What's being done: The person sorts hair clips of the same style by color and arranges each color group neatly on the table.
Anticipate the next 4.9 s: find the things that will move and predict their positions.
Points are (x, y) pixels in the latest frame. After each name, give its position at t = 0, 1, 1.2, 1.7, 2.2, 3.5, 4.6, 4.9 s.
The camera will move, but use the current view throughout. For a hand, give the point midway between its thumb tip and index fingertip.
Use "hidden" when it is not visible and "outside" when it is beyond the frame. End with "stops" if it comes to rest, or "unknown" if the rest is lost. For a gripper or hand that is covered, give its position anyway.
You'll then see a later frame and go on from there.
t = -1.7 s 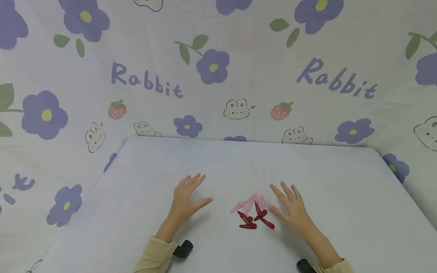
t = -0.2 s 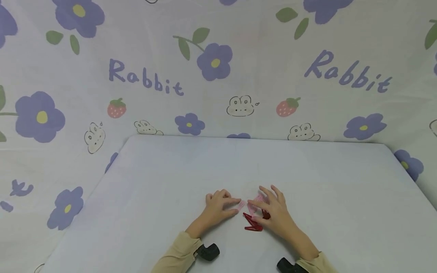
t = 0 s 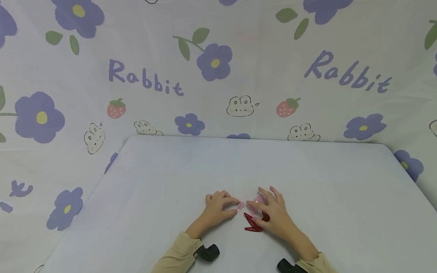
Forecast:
pink hair clip: (240, 206) (232, 202) (226, 197) (212, 176) (200, 165) stops
left hand: (239, 201) (237, 194) (231, 188) (218, 170) (206, 162) stops

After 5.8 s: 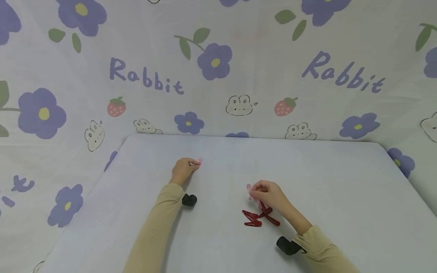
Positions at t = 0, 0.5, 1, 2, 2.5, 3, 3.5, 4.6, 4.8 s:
pink hair clip: (250, 191) (240, 175) (225, 164) (212, 163) stops
right hand: (251, 188) (241, 172) (229, 161) (216, 161) (216, 162) (217, 160) (219, 156) (248, 168) (252, 177)

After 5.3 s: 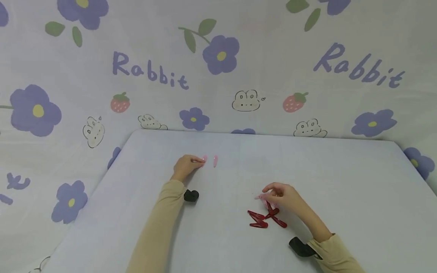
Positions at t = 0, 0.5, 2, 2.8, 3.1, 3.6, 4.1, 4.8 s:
pink hair clip: hidden (269, 199) (268, 196) (269, 193) (263, 184) (244, 172) (234, 164) (227, 161)
right hand: (263, 188) (272, 193) (269, 191) (270, 189) (265, 180) (249, 169) (239, 162) (231, 158)

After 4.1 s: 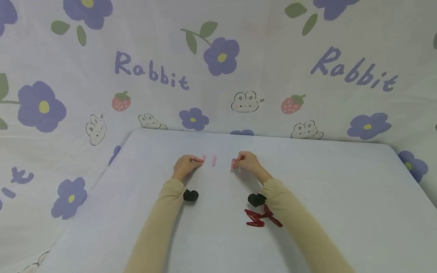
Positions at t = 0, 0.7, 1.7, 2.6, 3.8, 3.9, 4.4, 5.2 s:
pink hair clip: (233, 164) (225, 161) stops
right hand: (237, 161) (230, 158) (229, 157) (229, 157) (244, 160) (245, 164) (258, 183) (263, 191)

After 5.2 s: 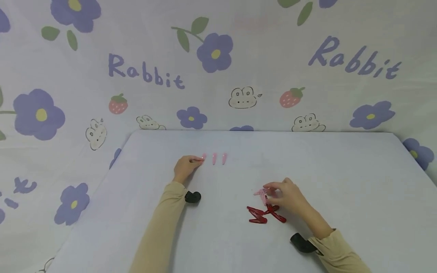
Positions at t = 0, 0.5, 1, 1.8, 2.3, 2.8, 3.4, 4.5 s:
pink hair clip: (264, 196) (262, 194) (263, 195) (263, 195) (264, 189) (261, 175) (243, 158) (236, 157)
right hand: (265, 188) (262, 189) (262, 190) (263, 190) (263, 184) (261, 170) (245, 154) (238, 155)

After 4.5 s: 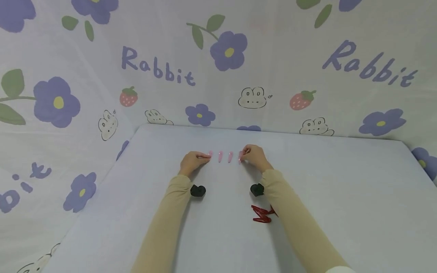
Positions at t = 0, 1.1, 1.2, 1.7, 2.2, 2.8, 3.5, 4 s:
right hand: (243, 154) (246, 156) (246, 156) (257, 150) (273, 153) (278, 162) (276, 189) (278, 190)

